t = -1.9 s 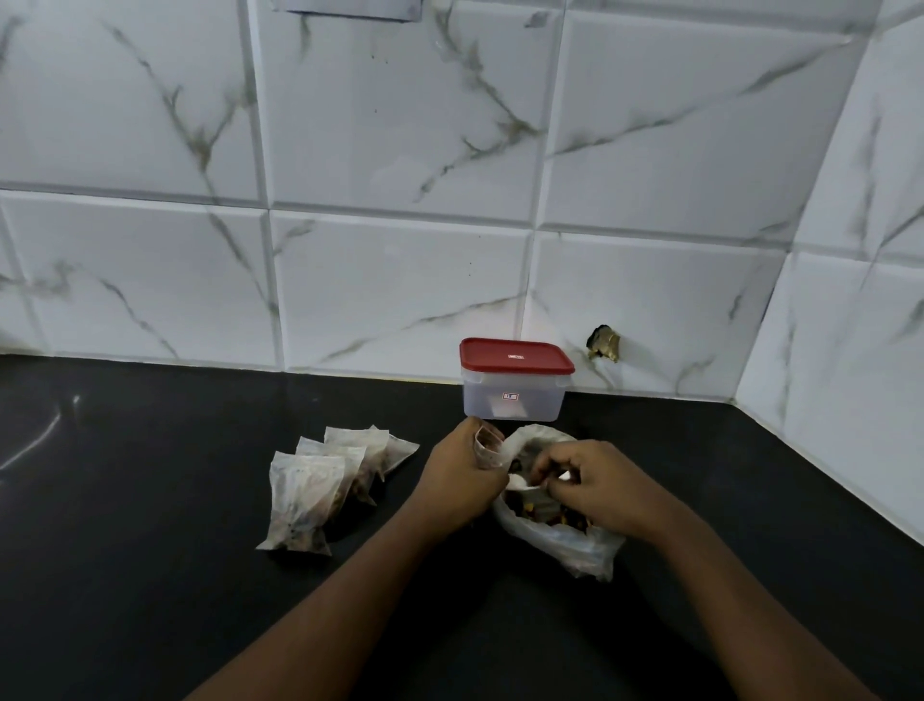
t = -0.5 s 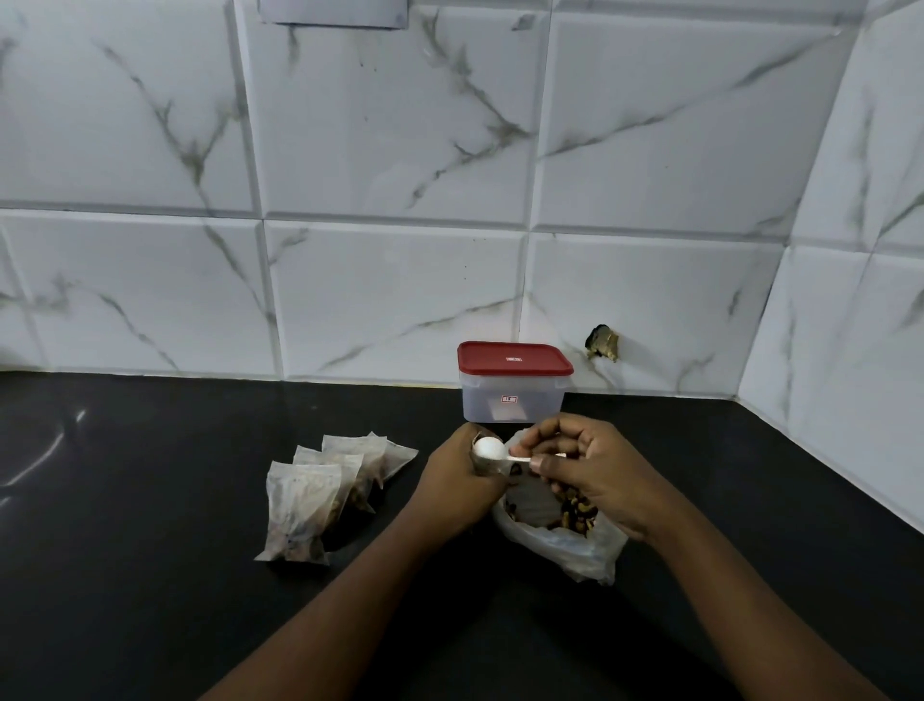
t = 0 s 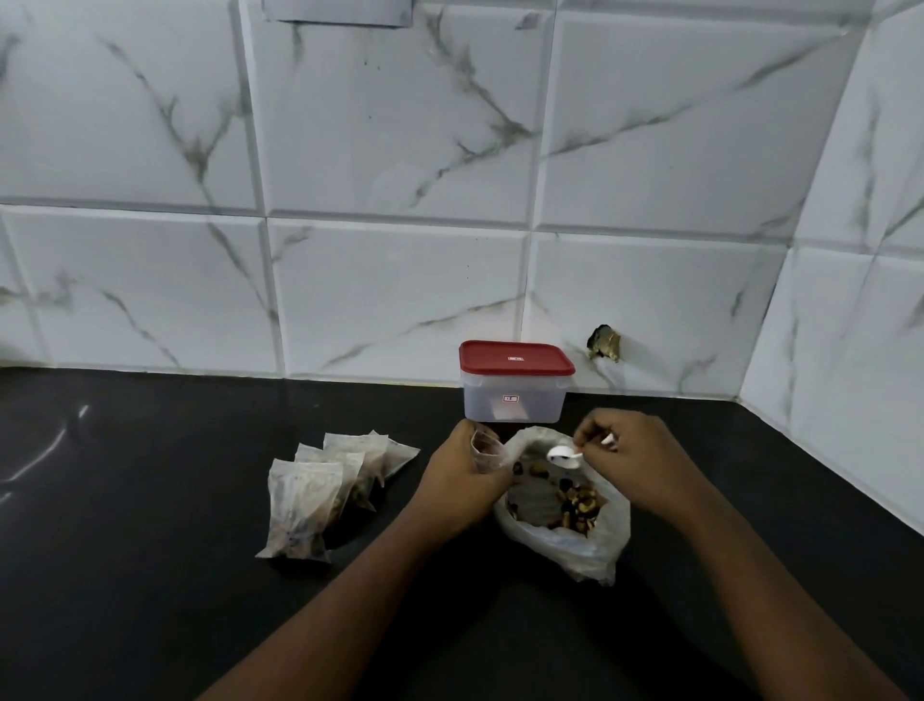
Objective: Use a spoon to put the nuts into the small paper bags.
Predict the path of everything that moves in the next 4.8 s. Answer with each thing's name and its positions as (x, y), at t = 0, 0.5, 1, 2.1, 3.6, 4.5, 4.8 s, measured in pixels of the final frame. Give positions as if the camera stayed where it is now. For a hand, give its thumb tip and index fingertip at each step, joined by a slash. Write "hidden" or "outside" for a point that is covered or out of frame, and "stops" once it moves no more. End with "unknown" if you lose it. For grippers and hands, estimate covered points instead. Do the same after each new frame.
small white plastic spoon: (573, 454) (566, 479) (543, 497) (553, 438) (568, 488) (552, 448) (536, 440)
right hand: (586, 445)/(571, 446) (578, 465)/(567, 470) (553, 474)/(547, 474) (576, 432)/(567, 423) (577, 471)/(563, 475) (574, 443)/(564, 436) (557, 440)/(550, 430)

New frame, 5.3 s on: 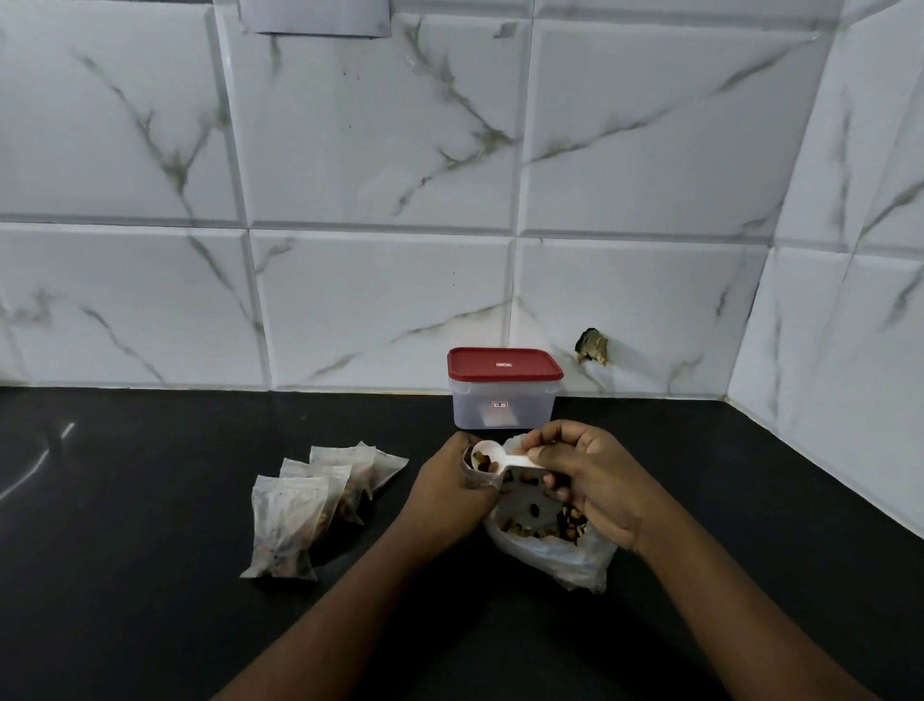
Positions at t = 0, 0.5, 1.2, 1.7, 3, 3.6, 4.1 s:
small white plastic spoon: (505, 460) (519, 460) (534, 480) (522, 509) (529, 459) (498, 465) (498, 462)
right hand: (531, 457)/(522, 448) (550, 456)/(537, 448) (558, 477)/(540, 478) (537, 487)/(529, 489) (551, 455)/(542, 446) (523, 465)/(514, 454) (529, 466)/(520, 451)

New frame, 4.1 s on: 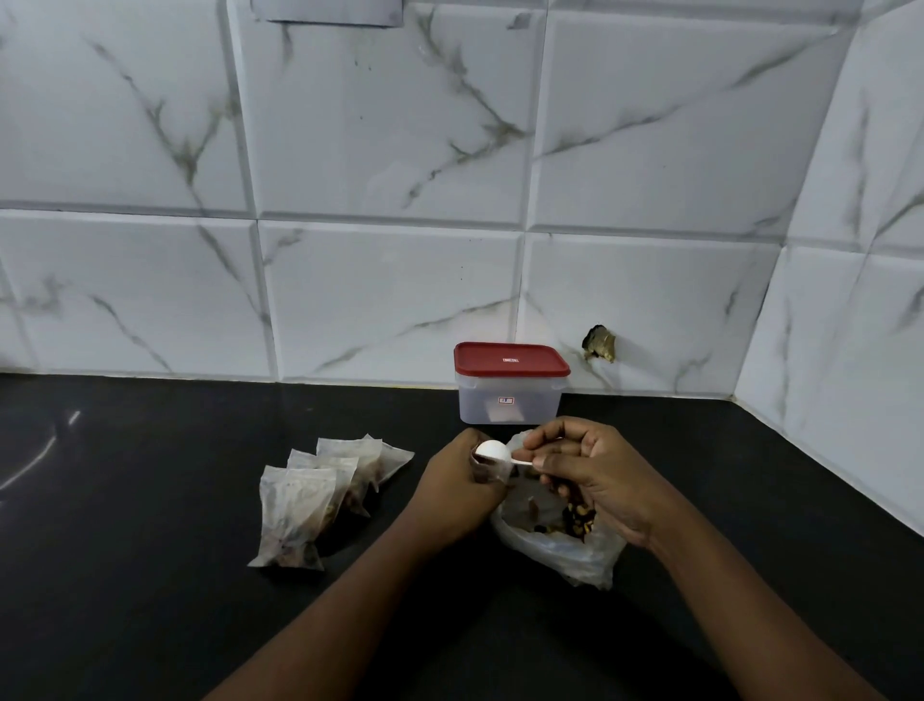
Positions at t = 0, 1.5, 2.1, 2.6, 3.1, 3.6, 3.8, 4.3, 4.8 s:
small white plastic spoon: (505, 457) (552, 497) (541, 508) (553, 465) (502, 457) (560, 450) (575, 477) (575, 487) (567, 487)
right hand: (536, 462)/(527, 446) (571, 481)/(551, 486) (553, 483)/(543, 485) (574, 453)/(563, 451) (532, 460)/(522, 452) (576, 447)/(563, 450) (581, 463)/(577, 474) (578, 469)/(574, 480) (567, 467)/(560, 475)

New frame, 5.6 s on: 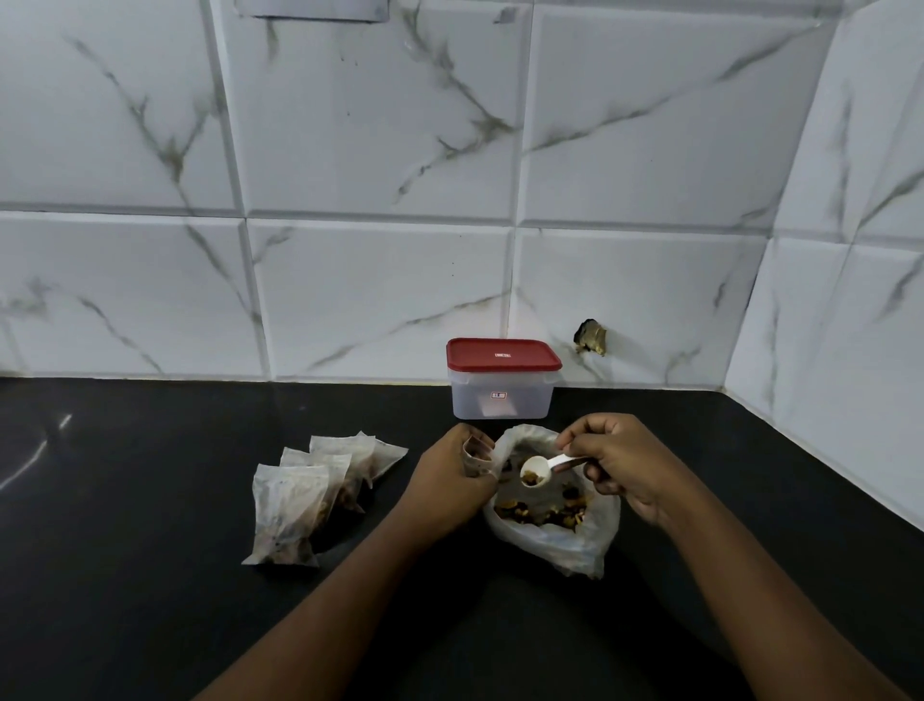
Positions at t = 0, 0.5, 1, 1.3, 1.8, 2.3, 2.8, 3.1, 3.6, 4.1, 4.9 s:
small white plastic spoon: (552, 465) (498, 450) (503, 459) (555, 462) (604, 490) stops
small translucent paper bag: (478, 458) (481, 462) (477, 463) (477, 452) (471, 457) (452, 481) (444, 507) (451, 511) (449, 488) (463, 487) (455, 484)
left hand: (490, 477)/(493, 447) (491, 478)/(493, 452) (492, 479)/(493, 450) (517, 449)/(493, 436) (440, 394)/(489, 442) (370, 384)/(430, 417) (379, 405)/(419, 438) (377, 416)/(434, 451) (396, 424)/(451, 463) (459, 472)/(449, 447) (446, 457)/(439, 440)
right hand: (571, 450)/(560, 452) (530, 460)/(518, 447) (533, 463)/(519, 454) (576, 444)/(560, 443) (478, 466)/(473, 462) (474, 461)/(466, 455) (471, 494)/(463, 497) (478, 495)/(464, 498) (480, 463)/(468, 465) (497, 456)/(488, 442) (480, 451)/(478, 460)

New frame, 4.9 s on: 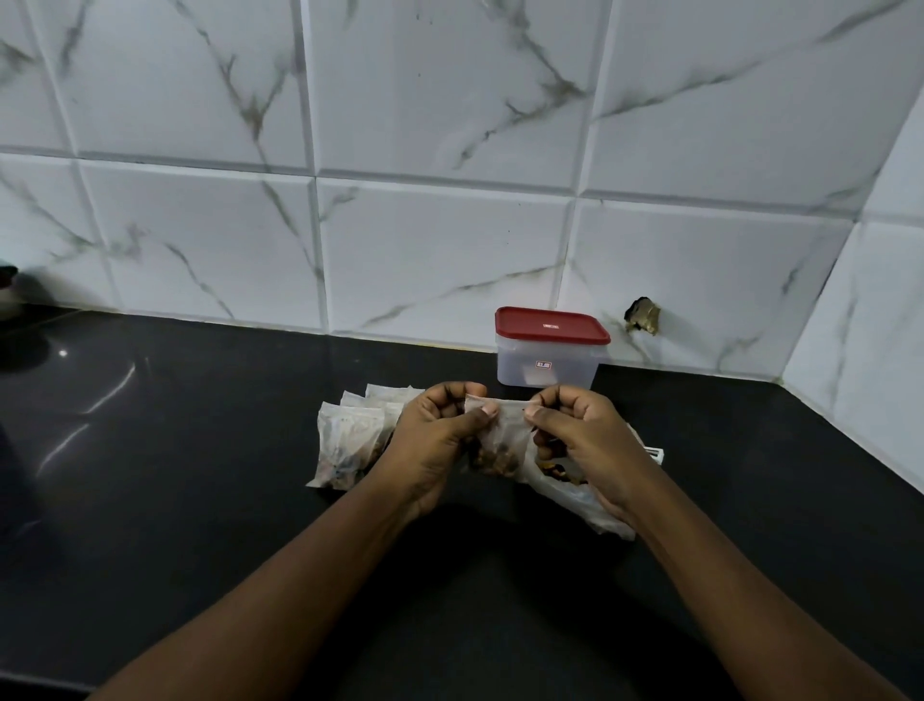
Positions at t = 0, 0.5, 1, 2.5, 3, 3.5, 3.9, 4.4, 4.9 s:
small translucent paper bag: (500, 437) (510, 438) (508, 442) (503, 447) (502, 447) (509, 434) (508, 430) (475, 408) (337, 472)
left hand: (494, 411)/(488, 395) (493, 411)/(502, 416) (491, 409)/(495, 419) (505, 421)/(507, 424) (504, 420)/(507, 422) (498, 406)/(497, 413) (488, 400)/(494, 410) (450, 375)/(458, 383) (317, 437)/(318, 430)
right hand: (526, 409)/(524, 417) (526, 410)/(524, 420) (521, 412)/(519, 423) (520, 420)/(516, 422) (520, 420)/(516, 423) (542, 408)/(541, 413) (545, 405)/(544, 412) (547, 404)/(549, 420) (635, 427)/(647, 420)

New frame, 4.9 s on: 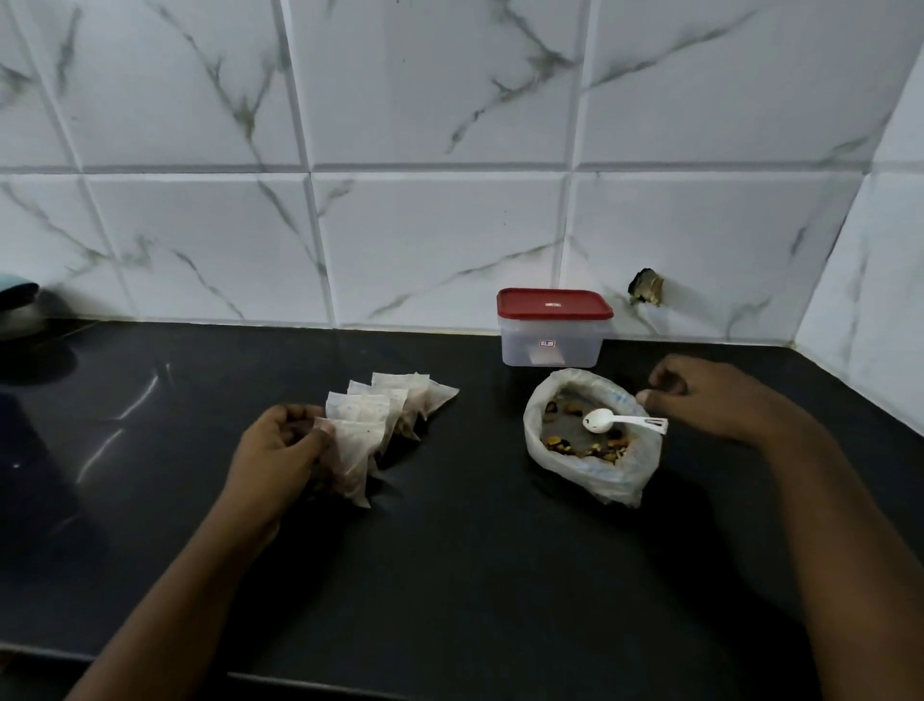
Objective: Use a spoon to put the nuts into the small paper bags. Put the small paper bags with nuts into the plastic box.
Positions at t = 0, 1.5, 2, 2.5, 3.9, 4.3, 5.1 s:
small white plastic spoon: (618, 421) (596, 414) (598, 362) (585, 397) (637, 352) stops
white plastic bag of nuts: (592, 437) (592, 437) (592, 437) (592, 437) (592, 437) (577, 428) (579, 419)
left hand: (325, 426)/(326, 419) (534, 381)/(537, 387) (531, 379)/(533, 384) (531, 380)/(533, 377) (515, 385)/(518, 375) (518, 383)/(521, 375) (507, 351)/(537, 367)
right hand: (637, 398)/(650, 391) (621, 432)/(605, 426) (630, 358)/(623, 356) (608, 402)/(593, 399) (643, 372)/(638, 371) (646, 375)/(630, 361) (640, 373)/(652, 420)

